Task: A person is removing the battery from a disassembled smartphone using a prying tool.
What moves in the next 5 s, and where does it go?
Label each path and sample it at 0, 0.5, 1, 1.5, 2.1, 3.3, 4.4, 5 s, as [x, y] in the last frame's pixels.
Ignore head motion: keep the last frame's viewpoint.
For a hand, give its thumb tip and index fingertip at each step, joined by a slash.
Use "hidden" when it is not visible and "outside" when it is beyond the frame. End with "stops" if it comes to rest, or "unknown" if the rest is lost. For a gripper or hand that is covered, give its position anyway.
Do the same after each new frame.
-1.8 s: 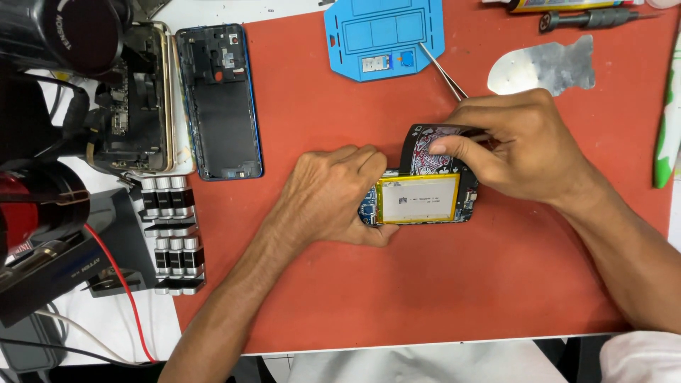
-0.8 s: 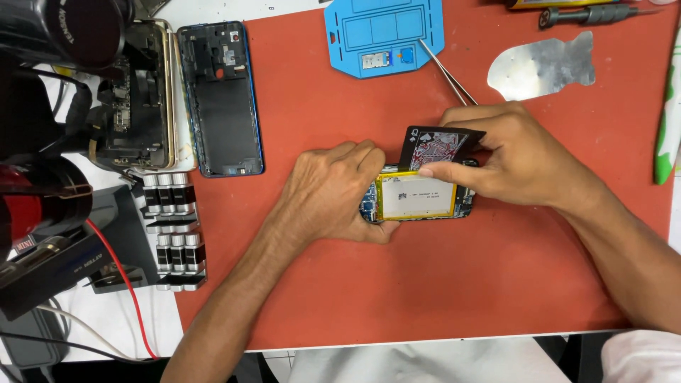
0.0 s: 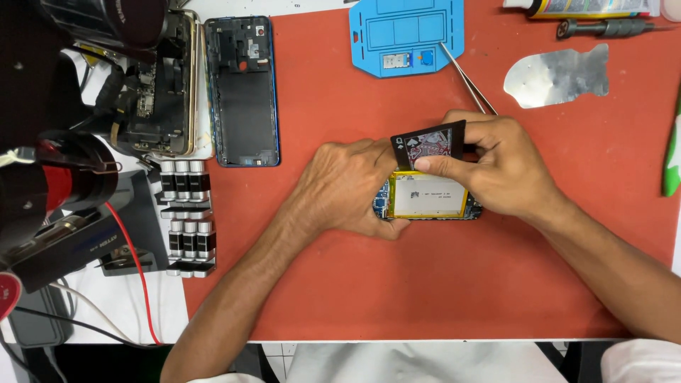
opened smartphone with yellow-edged battery: [419, 195] [416, 189] [415, 190] [416, 190] [416, 192] [418, 183] [426, 166] [424, 172]
black playing card: [429, 146] [419, 136] [417, 152] [413, 148] [413, 146] [421, 161] [499, 79] [504, 82]
left hand: [407, 210]/[395, 170] [409, 219]/[380, 157] [411, 217]/[374, 170] [411, 215]/[375, 166] [412, 216]/[385, 165] [413, 207]/[371, 173] [417, 201]/[383, 144] [425, 199]/[377, 168]
right hand: [417, 164]/[420, 158] [422, 154]/[420, 141] [417, 152]/[441, 160] [415, 153]/[444, 164] [419, 153]/[428, 165] [430, 164]/[448, 164] [510, 90]/[515, 118] [483, 106]/[499, 98]

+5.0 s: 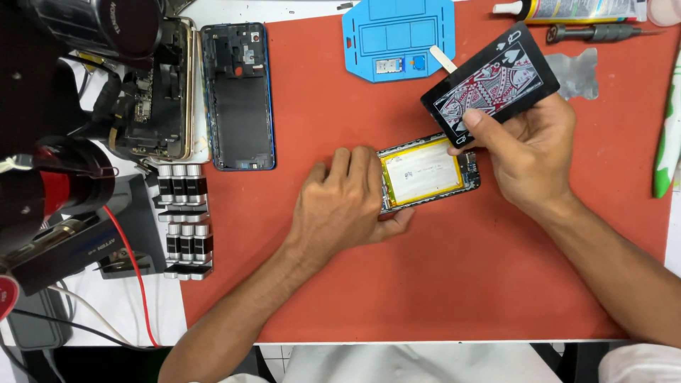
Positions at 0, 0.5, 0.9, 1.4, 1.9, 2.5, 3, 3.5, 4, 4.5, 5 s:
opened smartphone with yellow-edged battery: [413, 174] [398, 173] [385, 182] [385, 180] [414, 188] [431, 192] [428, 191] [429, 191] [424, 193] stops
black playing card: [490, 86] [493, 83] [461, 105] [475, 92] [462, 99] [450, 122] [443, 131] [434, 159] [426, 159] [416, 163] [442, 158]
left hand: [414, 202]/[367, 172] [422, 196]/[361, 200] [392, 160]/[330, 175] [346, 214]/[385, 112] [409, 238]/[399, 116] [414, 218]/[397, 134] [412, 226]/[389, 140] [407, 228]/[385, 147] [411, 222]/[398, 159] [410, 222]/[392, 165] [409, 222]/[390, 162]
right hand: [469, 110]/[485, 103] [476, 106]/[476, 112] [448, 128]/[453, 120] [453, 108]/[443, 119] [446, 119]/[434, 120] [446, 140]/[440, 130] [436, 146]/[437, 135] [420, 163]/[433, 164] [411, 165]/[430, 166] [406, 161]/[412, 158] [418, 158]/[443, 162]

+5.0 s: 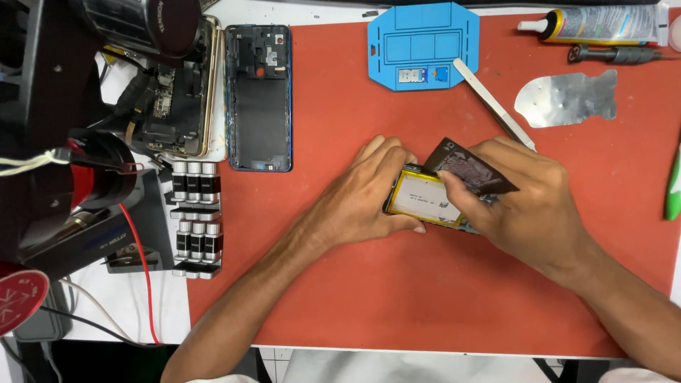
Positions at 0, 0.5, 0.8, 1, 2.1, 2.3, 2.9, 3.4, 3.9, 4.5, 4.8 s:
black playing card: [468, 170] [456, 190] [448, 182] [449, 176] [489, 164] [489, 147] [493, 149] [499, 157] [489, 177] [479, 179] [473, 174]
right hand: [444, 168]/[469, 174] [431, 182]/[436, 178] [428, 176]/[433, 174] [425, 173]/[433, 164] [451, 179]/[458, 170] [455, 170]/[470, 167] [450, 166]/[483, 164] [451, 165]/[474, 160] [449, 177]/[460, 176] [445, 179]/[453, 174] [443, 175]/[446, 170]

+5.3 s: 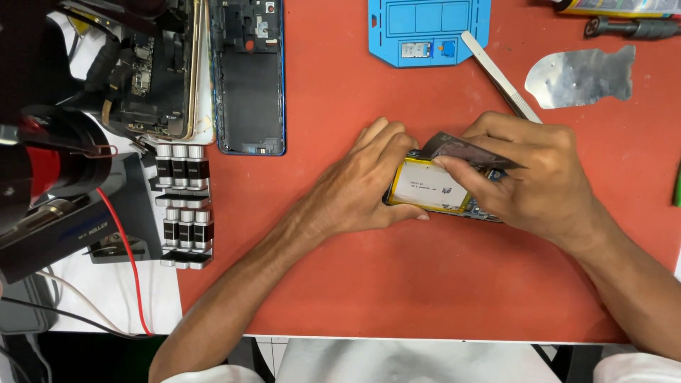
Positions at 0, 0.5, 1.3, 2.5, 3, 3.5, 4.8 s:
opened smartphone with yellow-edged battery: [449, 187] [448, 189] [461, 184] [455, 182] [461, 180] [461, 176] [420, 169]
black playing card: [468, 152] [458, 148] [505, 74] [532, 57] [568, 47] [653, 55] [500, 143]
metal tweezers: [504, 83] [504, 83] hidden [549, 56] [570, 68] [651, 121] [648, 117]
left hand: [429, 216]/[412, 161] [430, 214]/[415, 156] [436, 218]/[424, 134] [449, 211]/[408, 159] [454, 212]/[445, 145] [468, 207]/[432, 153] [386, 260]/[442, 112]
right hand: [440, 159]/[452, 152] [431, 155]/[450, 150] [474, 107]/[523, 71] [518, 67]/[548, 86] [566, 59]/[572, 60] [646, 76]/outside [465, 164]/[467, 156]

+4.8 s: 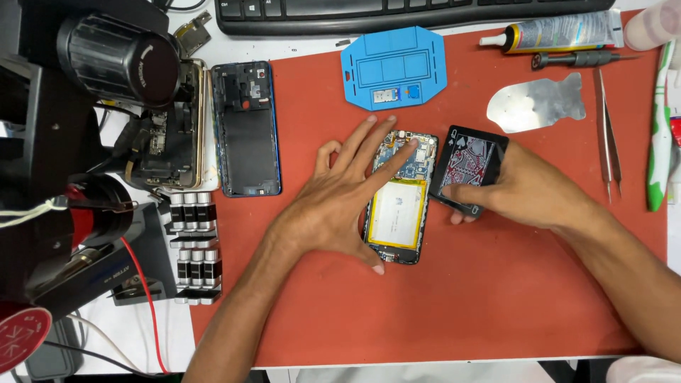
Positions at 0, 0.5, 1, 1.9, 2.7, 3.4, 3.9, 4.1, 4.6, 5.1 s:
black playing card: [469, 169] [467, 170] [462, 179] [452, 188] [451, 185] [447, 188] [443, 184] [440, 186] [434, 181] [432, 182]
left hand: [381, 285]/[413, 147] [392, 274]/[408, 148] [400, 269]/[406, 151] [399, 269]/[407, 157] [399, 270]/[400, 151] [398, 270]/[401, 149] [394, 274]/[396, 145] stops
right hand: [442, 190]/[443, 183] [440, 194]/[436, 191] [436, 195]/[435, 202] [427, 205]/[440, 218] [441, 204]/[465, 209] [436, 199]/[457, 200] [450, 194]/[442, 183] [443, 190]/[461, 189] [436, 194]/[447, 171] [434, 190]/[448, 173]

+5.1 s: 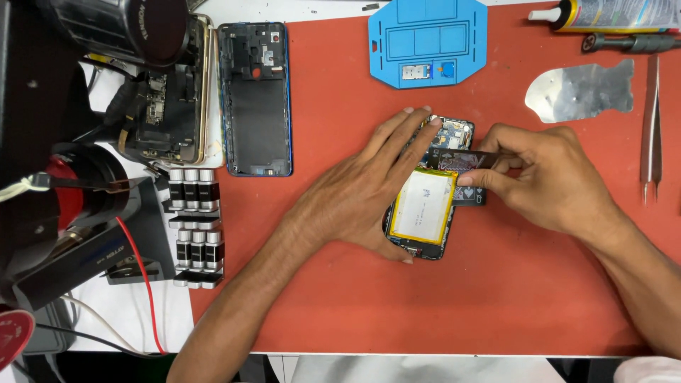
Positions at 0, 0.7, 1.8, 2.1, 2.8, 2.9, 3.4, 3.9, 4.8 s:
opened smartphone with yellow-edged battery: [429, 188] [430, 189] [430, 190] [430, 191] [430, 192] [430, 193] [431, 191] [428, 185] [429, 174]
black playing card: [461, 171] [465, 166] [464, 169] [462, 170] [462, 170] [461, 171] [461, 169] [457, 161] [454, 140]
left hand: [418, 268]/[434, 128] [422, 265]/[435, 126] [418, 268]/[435, 126] [419, 272]/[434, 127] [427, 262]/[437, 128] [429, 261]/[435, 128] [430, 262]/[435, 129] [432, 257]/[428, 124] [436, 252]/[423, 111]
right hand: [463, 180]/[479, 162] [456, 188]/[448, 161] [451, 190]/[448, 167] [444, 197]/[462, 184] [445, 193]/[460, 184] [443, 193]/[461, 184] [461, 173]/[465, 187] [455, 164]/[445, 154] [441, 140]/[458, 159]

